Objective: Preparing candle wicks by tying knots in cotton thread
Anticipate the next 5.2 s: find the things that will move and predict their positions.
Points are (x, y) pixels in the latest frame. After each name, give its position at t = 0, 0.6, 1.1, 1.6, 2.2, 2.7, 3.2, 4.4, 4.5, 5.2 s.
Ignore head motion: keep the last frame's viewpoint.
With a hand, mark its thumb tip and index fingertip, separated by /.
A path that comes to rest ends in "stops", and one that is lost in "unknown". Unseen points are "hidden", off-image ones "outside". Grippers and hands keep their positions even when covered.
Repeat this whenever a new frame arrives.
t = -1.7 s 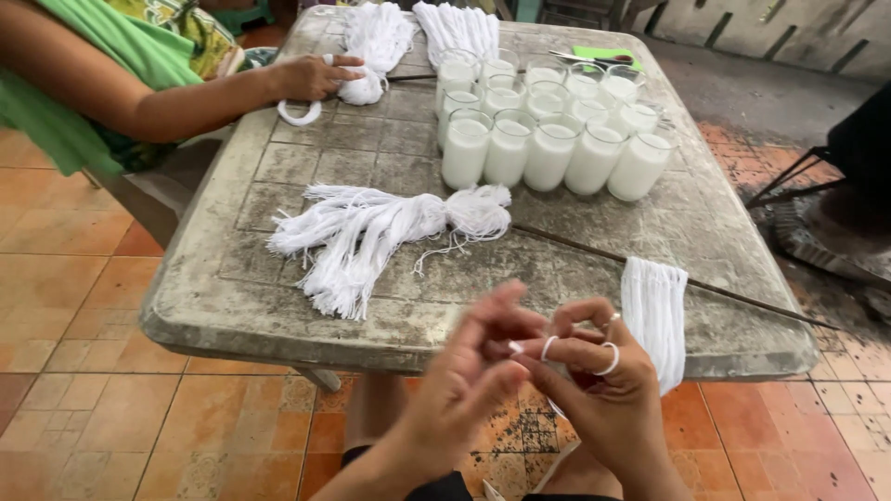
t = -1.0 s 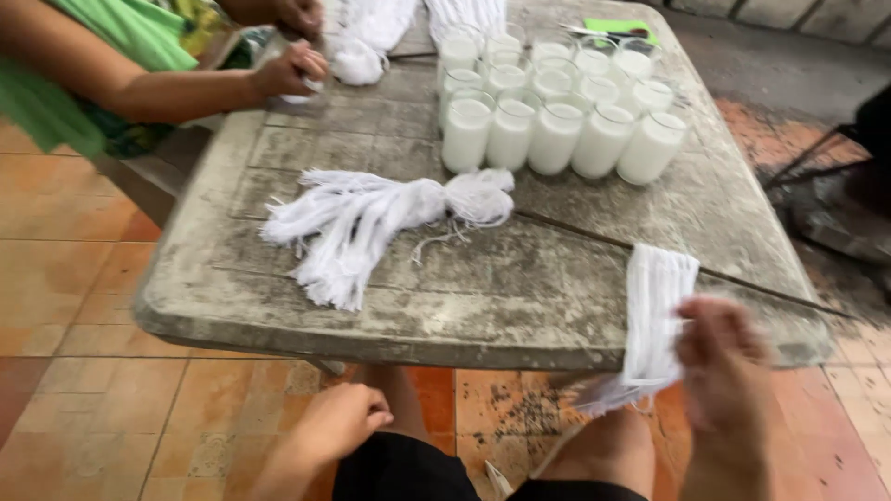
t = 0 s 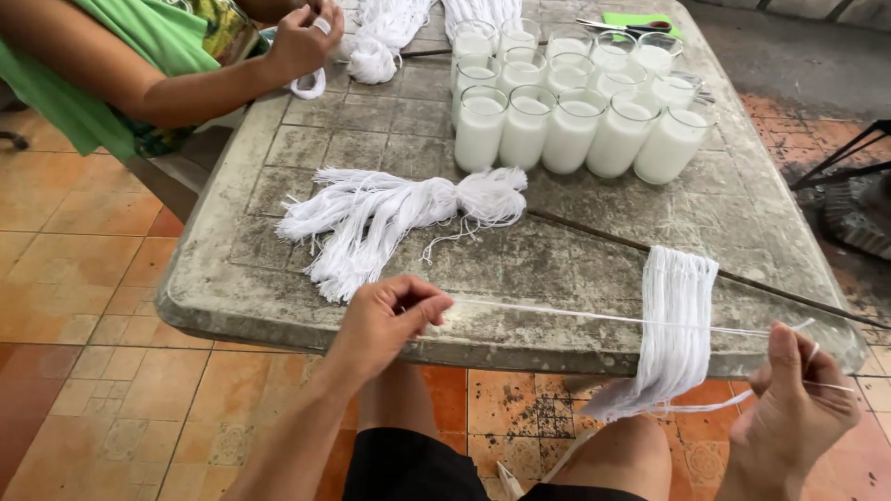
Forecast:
white cotton thread strand: (613, 319) (510, 351) (526, 335) (515, 355) (561, 375) (536, 341) (529, 339) (522, 340) (526, 334) (530, 325)
left hand: (444, 308)/(447, 308) (515, 327)/(523, 319) (494, 334)/(484, 338) (520, 352)/(525, 350) (545, 388)/(529, 388) (525, 336)/(522, 342) (515, 335)/(511, 343) (514, 329)/(515, 341) (514, 335)/(511, 348) (516, 328)/(516, 335)
right hand: (782, 325)/(783, 340) (634, 353)/(622, 339) (517, 332)/(517, 328) (536, 361)/(531, 348) (548, 343)/(553, 342) (539, 352)/(539, 350) (543, 337)/(544, 341) (523, 336)/(527, 335) (527, 331)/(533, 332) (531, 331)/(528, 332)

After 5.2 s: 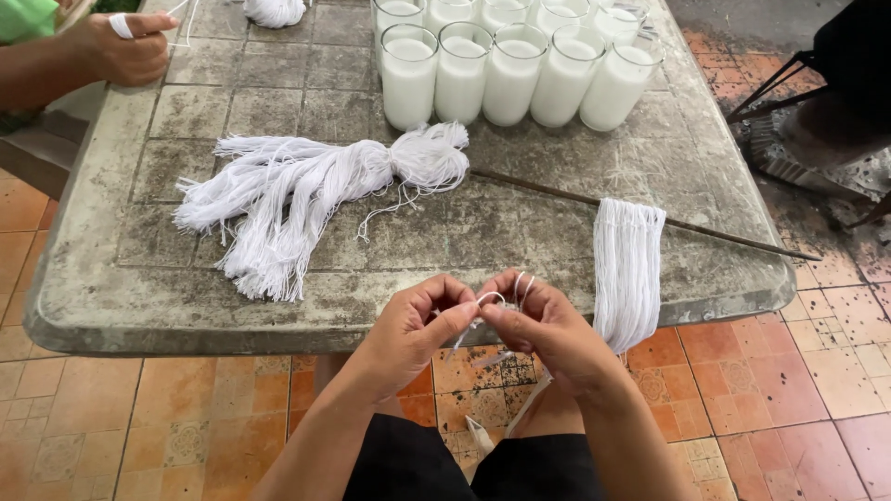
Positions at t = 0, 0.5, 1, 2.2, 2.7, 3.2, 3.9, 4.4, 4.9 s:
white cotton thread strand: (487, 301) (503, 298) (498, 294) (486, 300) (482, 306) (522, 322) (476, 334) (399, 318) (522, 332)
left hand: (473, 306)/(473, 313) (491, 331)/(490, 329) (483, 322)/(486, 322) (469, 313)/(471, 316) (461, 308)/(458, 316) (494, 332)/(493, 284) (430, 269)/(437, 290) (288, 205)/(296, 221) (497, 347)/(509, 339)
right hand: (489, 307)/(486, 307) (528, 283)/(519, 274) (495, 315)/(502, 257) (486, 314)/(502, 262) (495, 315)/(511, 260) (535, 311)/(529, 267) (509, 382)/(514, 397) (569, 407)/(563, 418) (570, 331)/(540, 335)

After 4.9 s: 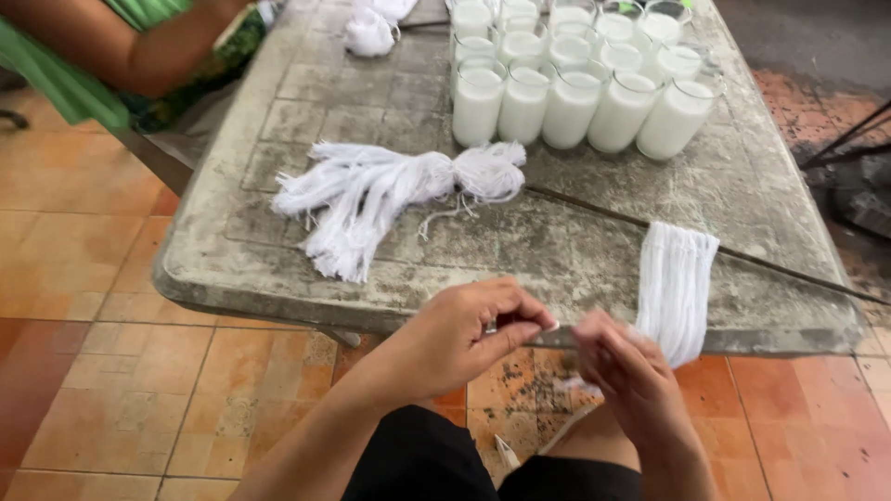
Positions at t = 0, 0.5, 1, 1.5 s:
white cotton thread strand: (562, 330) (538, 298) (539, 310) (549, 346)
left hand: (539, 332)/(550, 328) (537, 290)/(541, 282) (532, 305)/(541, 298) (530, 318)/(556, 302)
right hand: (609, 339)/(580, 339) (538, 308)/(532, 304) (538, 311)/(539, 316) (550, 325)/(514, 339)

